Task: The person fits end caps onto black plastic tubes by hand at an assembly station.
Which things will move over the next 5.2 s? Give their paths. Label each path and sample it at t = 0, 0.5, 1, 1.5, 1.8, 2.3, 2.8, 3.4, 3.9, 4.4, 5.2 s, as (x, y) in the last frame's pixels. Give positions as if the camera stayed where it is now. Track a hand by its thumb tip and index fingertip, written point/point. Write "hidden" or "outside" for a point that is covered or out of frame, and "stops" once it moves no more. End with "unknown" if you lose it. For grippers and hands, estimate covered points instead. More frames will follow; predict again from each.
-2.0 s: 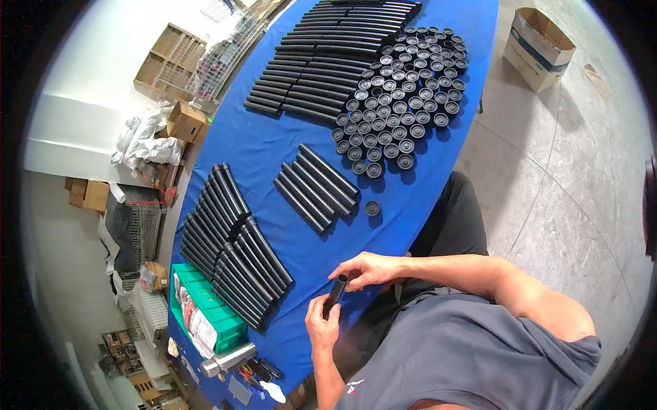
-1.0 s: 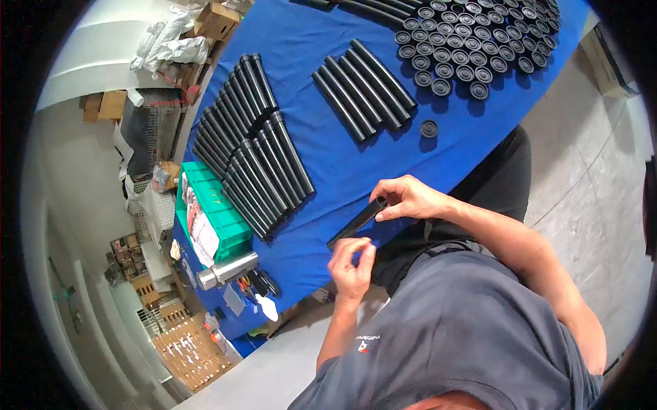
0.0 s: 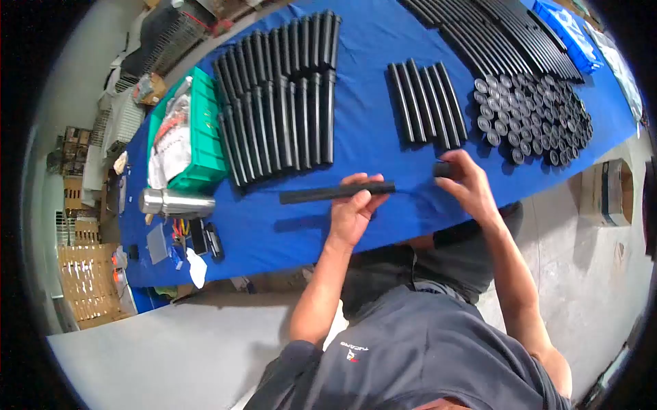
black plastic tube: (337, 192) (340, 191) (340, 191) (343, 195) (350, 194) (358, 195) (361, 195) stops
round black end cap: (443, 170) (402, 186) (401, 189) (407, 192) (413, 189) (410, 193) (411, 193) (413, 189) (417, 191) stops
left hand: (365, 195)/(362, 176) (365, 192)/(362, 178) (366, 192)/(364, 178) (371, 196)/(369, 180) (353, 196)/(352, 184) (351, 198)/(350, 186) (347, 199)/(349, 185) (352, 199)/(352, 186) (353, 200)/(356, 186) (354, 197)/(356, 183) (361, 199)/(361, 185)
right hand: (438, 182)/(444, 160) (399, 199)/(397, 178) (398, 198)/(398, 177) (392, 202)/(392, 184) (398, 201)/(401, 184) (397, 203)/(400, 186) (396, 204)/(399, 184) (402, 201)/(402, 185) stops

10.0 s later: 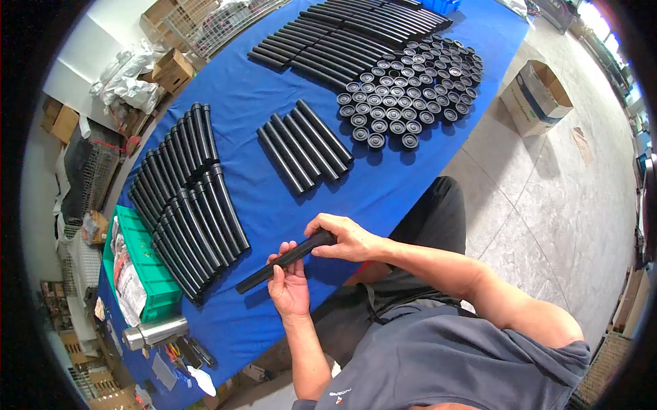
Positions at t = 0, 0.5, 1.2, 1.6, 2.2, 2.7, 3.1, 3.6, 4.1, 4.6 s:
black plastic tube: (284, 262) (285, 261) (287, 257) (317, 251) (168, 180) (163, 165) (162, 167) (175, 150) hidden hidden
round black end cap: (324, 238) (324, 234) (330, 216) (321, 213) (156, 138) (154, 142) (153, 146) hidden hidden hidden
left hand: (274, 268)/(275, 255) (273, 269)/(274, 256) (253, 288)/(257, 270) (316, 291)/(303, 272) (172, 178)/(162, 179) (166, 160)/(159, 165) (162, 164)/(157, 164) (185, 133)/(177, 134) (245, 110)/(244, 101) (257, 97)/(246, 94)
right hand: (312, 252)/(311, 233) (311, 249)/(310, 234) (321, 233)/(315, 209) (319, 229)/(311, 208) (324, 240)/(316, 221) (325, 237)/(317, 222) (325, 237)/(318, 224) (322, 239)/(318, 225) (326, 243)/(323, 233) (346, 222)/(334, 217)

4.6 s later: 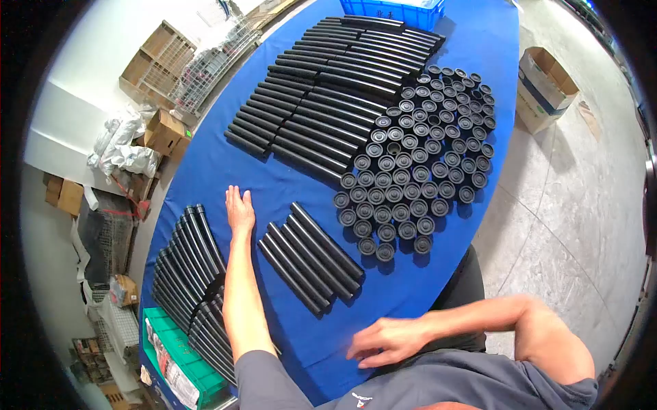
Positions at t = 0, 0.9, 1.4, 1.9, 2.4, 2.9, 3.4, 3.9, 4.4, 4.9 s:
black plastic tube: (374, 19) (374, 19) (374, 19) (374, 19) (367, 17) (321, 3) (345, 256) (341, 355) (315, 351) (277, 306)
black plastic tube: (372, 25) (372, 25) (372, 25) (372, 25) (365, 23) (332, 16) (436, 241) (363, 349) (334, 341) (370, 294)
left hand: (246, 191)/(235, 186) (247, 194)/(235, 187) (247, 194)/(236, 187) (247, 194)/(236, 188) (247, 193)/(235, 188) (248, 193)/(235, 188) (271, 252)/(295, 206) (367, 370)/(366, 341) (332, 360)/(327, 350) (277, 311)/(272, 301)
right hand: (362, 367)/(351, 357) (405, 1)/(413, 13) (400, 1)/(412, 17) (401, 8)/(404, 15) (392, 13)/(395, 13) outside (344, 180)/(307, 178) (313, 337)/(290, 333) (346, 374)/(345, 352) (384, 330)/(386, 311)

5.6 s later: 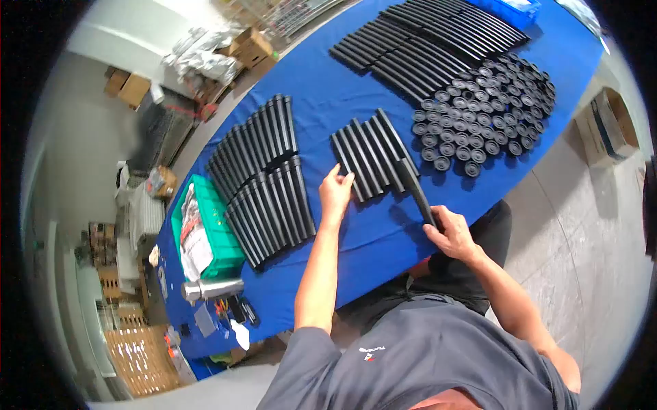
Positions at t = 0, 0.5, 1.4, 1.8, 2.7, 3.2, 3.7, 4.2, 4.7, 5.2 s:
black plastic tube: (347, 168) (355, 163) stops
black plastic tube: (419, 196) (415, 200) (359, 256) (349, 257) (351, 256) (350, 257) (350, 259) (360, 250) stops
left hand: (352, 174)/(339, 167) (363, 169)/(348, 160) (255, 341)/(252, 347) outside outside unknown
right hand: (425, 228)/(430, 211) (423, 231)/(428, 213) (382, 257)/(370, 246) (368, 255)/(356, 236) (366, 259)/(359, 231) unknown

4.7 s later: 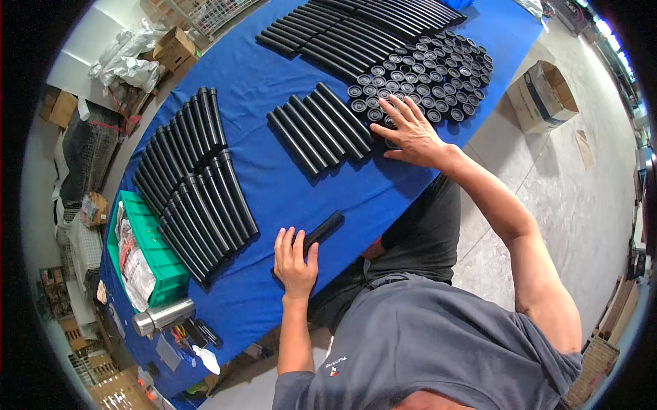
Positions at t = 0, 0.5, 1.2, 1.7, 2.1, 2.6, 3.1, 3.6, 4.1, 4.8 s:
black plastic tube: (311, 240) (310, 241) (313, 240) (316, 239) (317, 238) (280, 251) stops
round black end cap: (392, 141) (392, 141) (401, 165) (405, 163) stops
left hand: (314, 243)/(301, 232) (315, 244)/(302, 233) (315, 244)/(302, 233) (316, 247)/(304, 237) (315, 247)/(305, 238) (288, 255)/(273, 243) (302, 237)/(284, 221) (303, 241)/(286, 225) (300, 241)/(286, 228) (300, 243)/(287, 232)
right hand: (387, 154)/(373, 125) (403, 154)/(393, 123) (402, 180)/(405, 162) (404, 176)/(409, 156) (392, 205)/(397, 184) (343, 219)/(342, 209) (346, 215)/(345, 208) (346, 215)/(345, 207) (346, 215)/(345, 207) (401, 174)/(405, 158)

